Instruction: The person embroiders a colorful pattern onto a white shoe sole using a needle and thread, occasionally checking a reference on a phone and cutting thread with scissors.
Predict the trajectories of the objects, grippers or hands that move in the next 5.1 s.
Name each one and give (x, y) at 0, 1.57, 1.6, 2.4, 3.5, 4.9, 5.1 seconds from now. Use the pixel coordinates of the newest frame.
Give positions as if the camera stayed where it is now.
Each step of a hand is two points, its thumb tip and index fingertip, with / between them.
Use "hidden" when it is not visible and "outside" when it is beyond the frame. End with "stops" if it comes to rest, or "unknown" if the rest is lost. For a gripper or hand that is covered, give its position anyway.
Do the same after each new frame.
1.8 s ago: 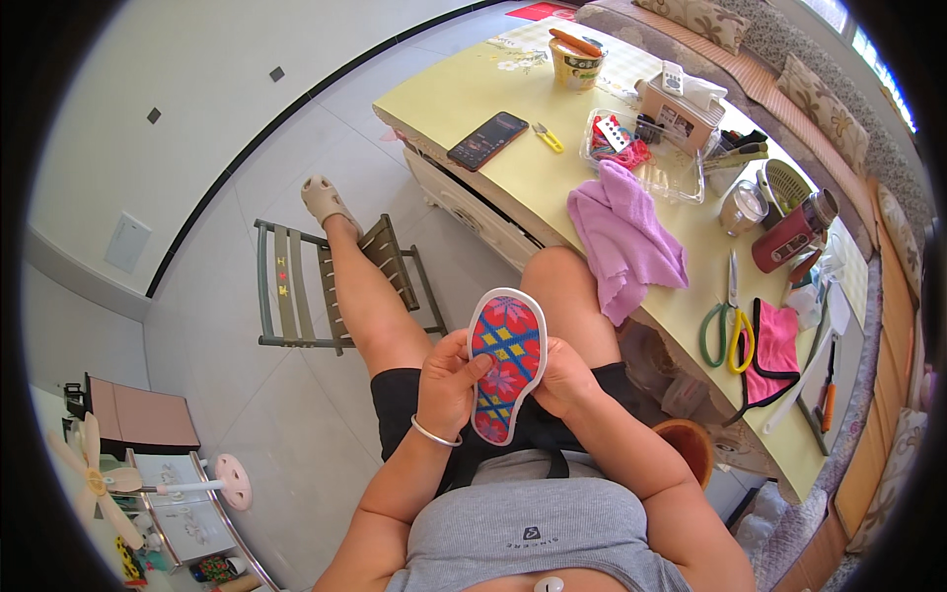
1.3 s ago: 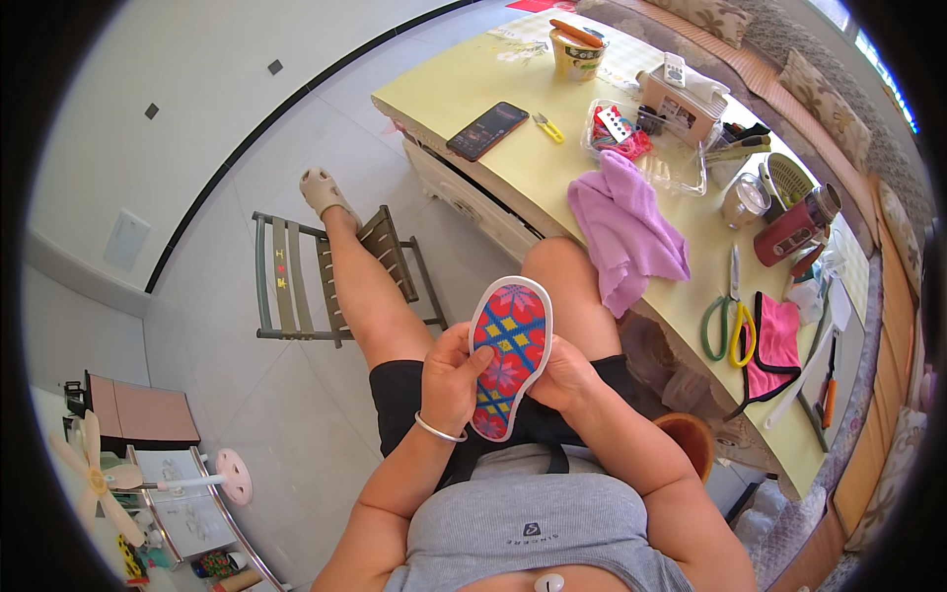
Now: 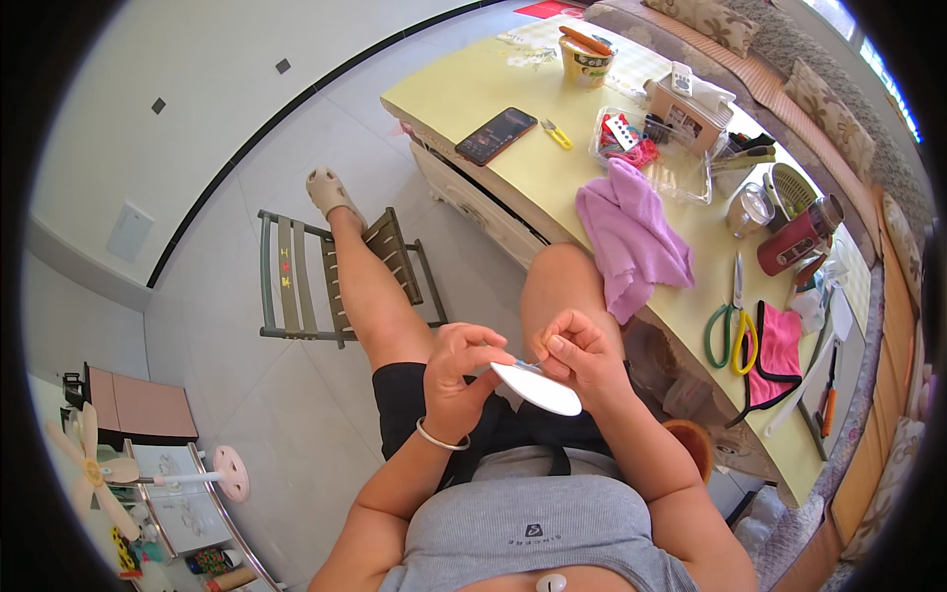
embroidered white insole: (536, 388) (546, 335) (546, 335) (543, 334) (553, 348) stops
left hand: (503, 366)/(505, 354) (514, 365)/(509, 350) (513, 365)/(509, 350) (510, 364)/(508, 352) (524, 369)/(537, 360) (537, 378)/(552, 373) (537, 379)/(552, 373)
right hand: (553, 339)/(552, 338) (568, 373)/(556, 359) (568, 374)/(555, 359) (559, 370)/(554, 361) (561, 368)/(560, 364) stops

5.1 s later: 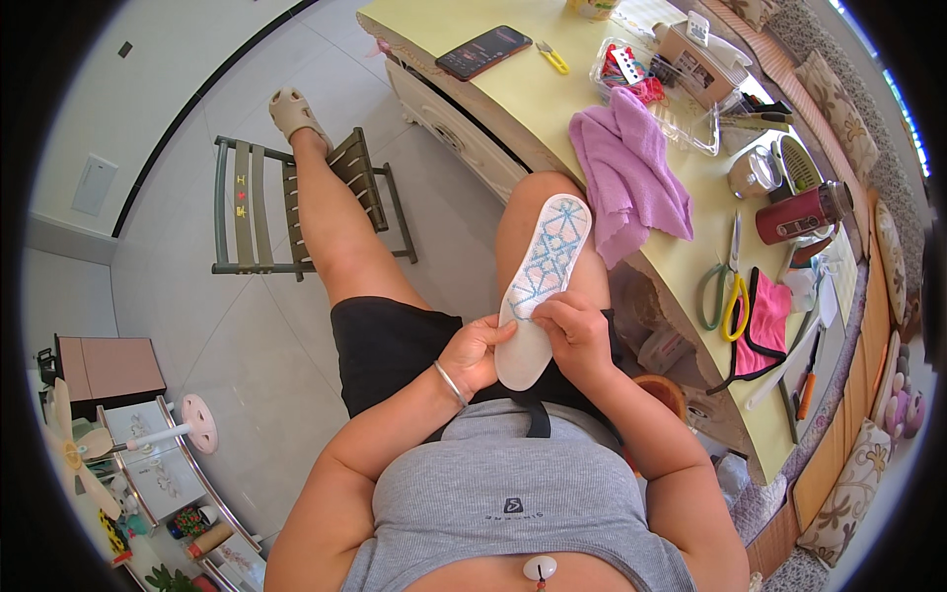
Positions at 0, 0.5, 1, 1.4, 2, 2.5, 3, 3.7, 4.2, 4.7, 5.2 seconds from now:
embroidered white insole: (537, 290) (538, 287) (540, 287) (540, 288) (542, 288) (542, 280) (525, 271) (543, 243) (511, 251) (540, 262) (565, 285)
left hand: (511, 320)/(528, 315) (512, 318)/(523, 307) (511, 316)/(521, 308) (512, 316)/(522, 308) (511, 319)/(526, 312) (513, 321)/(524, 308) (511, 326)/(516, 303) (495, 309)/(494, 302) (488, 297)/(496, 285) (516, 317)/(521, 310) (543, 342)/(537, 338)
right hand: (545, 316)/(541, 314) (554, 311)/(554, 305) (568, 313)/(564, 303) (560, 315)/(560, 308) (558, 326)/(558, 319) (545, 320)/(541, 308) (531, 317)/(532, 307) (483, 330)/(476, 312) (523, 284)/(532, 276) (522, 310)/(523, 299) (673, 245)/(672, 243)

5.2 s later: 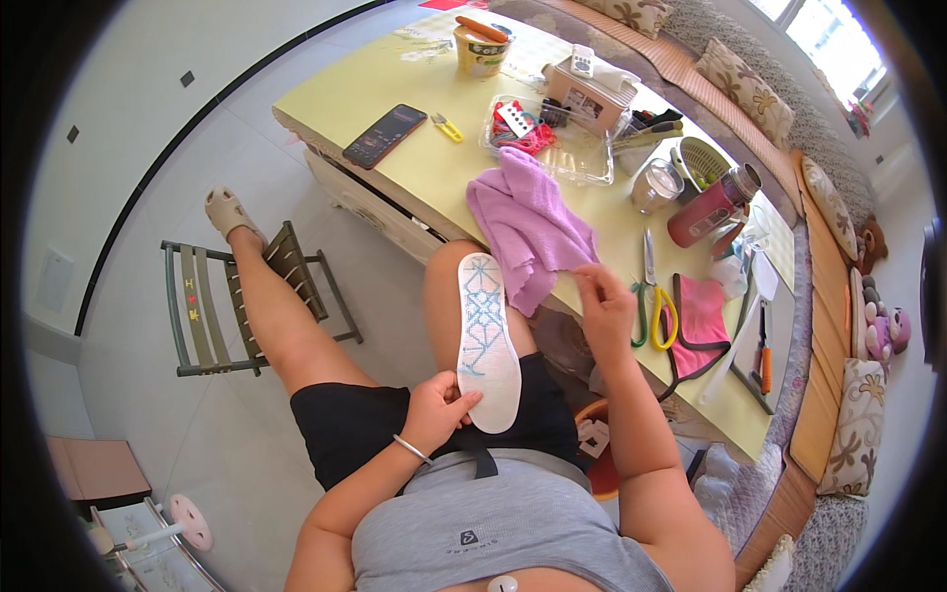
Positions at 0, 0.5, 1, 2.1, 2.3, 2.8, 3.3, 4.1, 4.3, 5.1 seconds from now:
green and yellow scissors: (651, 290) (651, 290) (654, 286) (555, 398) (557, 399) (543, 392) (584, 357) (645, 307) stops
left hand: (482, 395)/(476, 393) (476, 394)/(459, 378) (473, 381)/(476, 368) (471, 378)/(469, 376) (470, 378)/(468, 376) (476, 385)/(474, 384) (451, 375)/(448, 373) (515, 388)/(515, 385) (528, 391)/(529, 388) (551, 485)/(534, 261)
right hand: (582, 280)/(581, 278) (622, 289)/(634, 270) (656, 306)/(672, 291) (565, 428)/(582, 396) (567, 427)/(584, 396) (554, 420)/(566, 391) (587, 382)/(609, 357) (602, 353)/(609, 331) (547, 394)/(548, 380) (602, 428)/(604, 412)

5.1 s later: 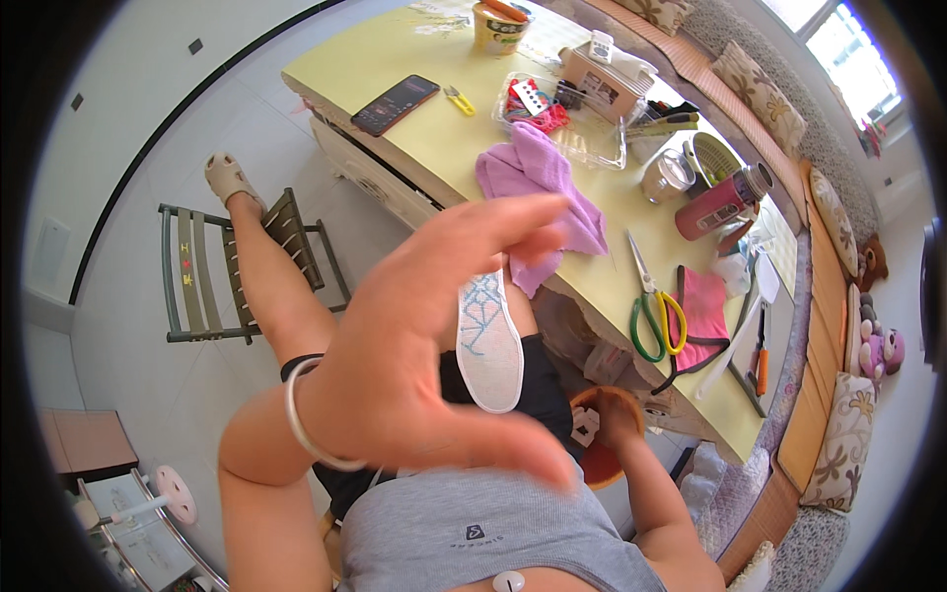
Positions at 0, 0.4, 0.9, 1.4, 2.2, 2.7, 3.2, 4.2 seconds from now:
white card with colored threads: (530, 101) (530, 101) (530, 101) (530, 101) (530, 101) (533, 105) (526, 88) (559, 65)
left hand: (564, 465)/(556, 222) (715, 527)/(803, 261) (739, 383)/(772, 198) (700, 214)/(698, 102) (503, 118)/(501, 113) (514, 103)/(528, 90) (515, 79)/(522, 77) (521, 51)/(543, 56)
right hand: (594, 416)/(597, 400) (595, 402)/(589, 378) (636, 285)/(637, 270) (607, 143)/(609, 139) (544, 101)/(540, 97) (553, 110)/(554, 112) (568, 103)/(564, 102) (556, 96)/(551, 92)

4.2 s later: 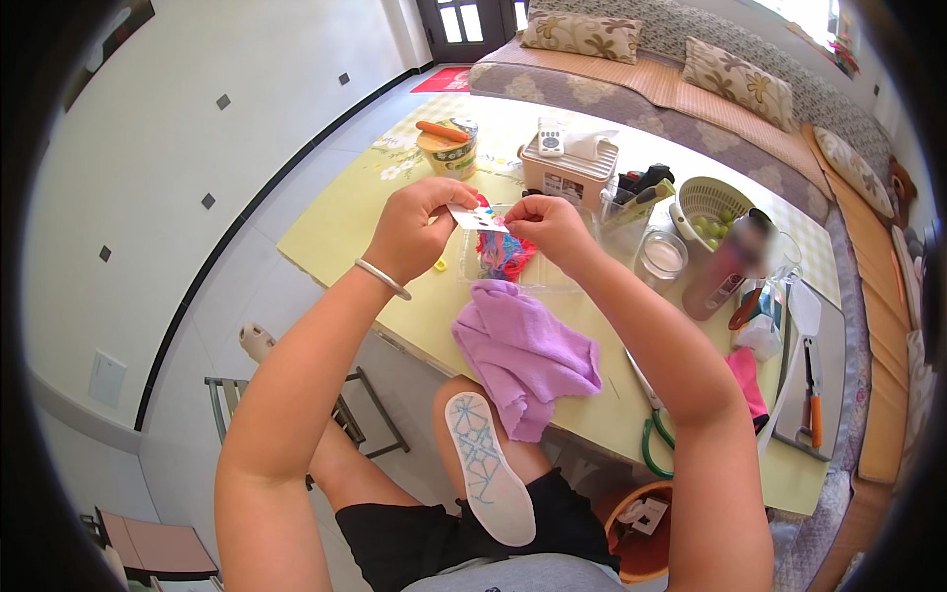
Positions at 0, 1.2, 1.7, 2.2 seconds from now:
white card with colored threads: (479, 221) (478, 256) (488, 246) (474, 262)
left hand: (445, 211)/(469, 208) (459, 246)/(467, 243) (472, 240)/(482, 236) (578, 309)/(582, 253)
right hand: (512, 229)/(506, 225) (744, 162)/(739, 162) (921, 301)/(919, 312) unknown

